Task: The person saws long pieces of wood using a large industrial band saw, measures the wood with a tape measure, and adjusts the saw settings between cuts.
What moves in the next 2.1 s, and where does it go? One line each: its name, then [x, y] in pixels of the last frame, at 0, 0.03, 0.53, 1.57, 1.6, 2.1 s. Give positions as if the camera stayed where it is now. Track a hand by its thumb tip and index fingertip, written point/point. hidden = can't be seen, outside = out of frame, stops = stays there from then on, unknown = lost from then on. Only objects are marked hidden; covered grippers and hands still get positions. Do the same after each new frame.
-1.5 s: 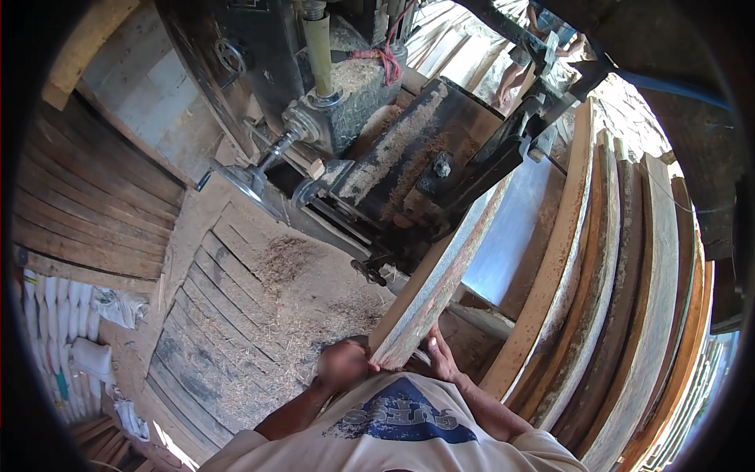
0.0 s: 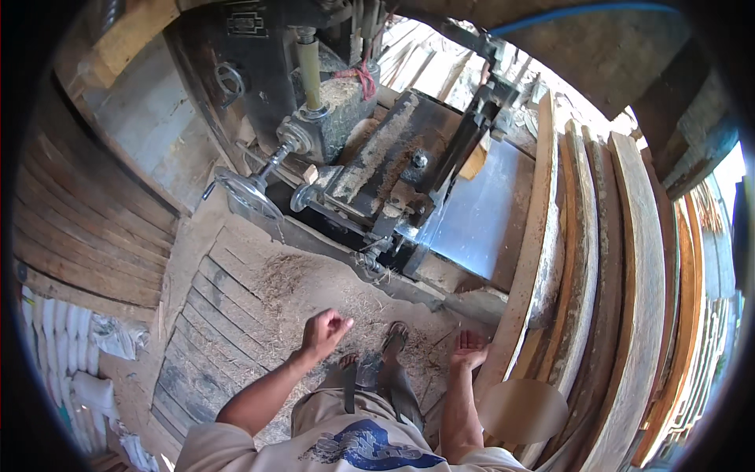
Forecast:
long bark-edged wooden plank: [474, 158] [474, 158] [474, 158] [456, 337] [454, 338] [446, 335]
left hand: [353, 327]/[345, 332] [354, 320]/[345, 325] [358, 285]/[361, 303] [385, 422]/[389, 418] [384, 420]/[388, 418] [382, 413]/[399, 420]
right hand: [494, 343]/[479, 332] [493, 345]/[478, 334] [416, 371]/[428, 362] [387, 457]/[408, 434] [386, 458]/[407, 435] [376, 458]/[402, 436]

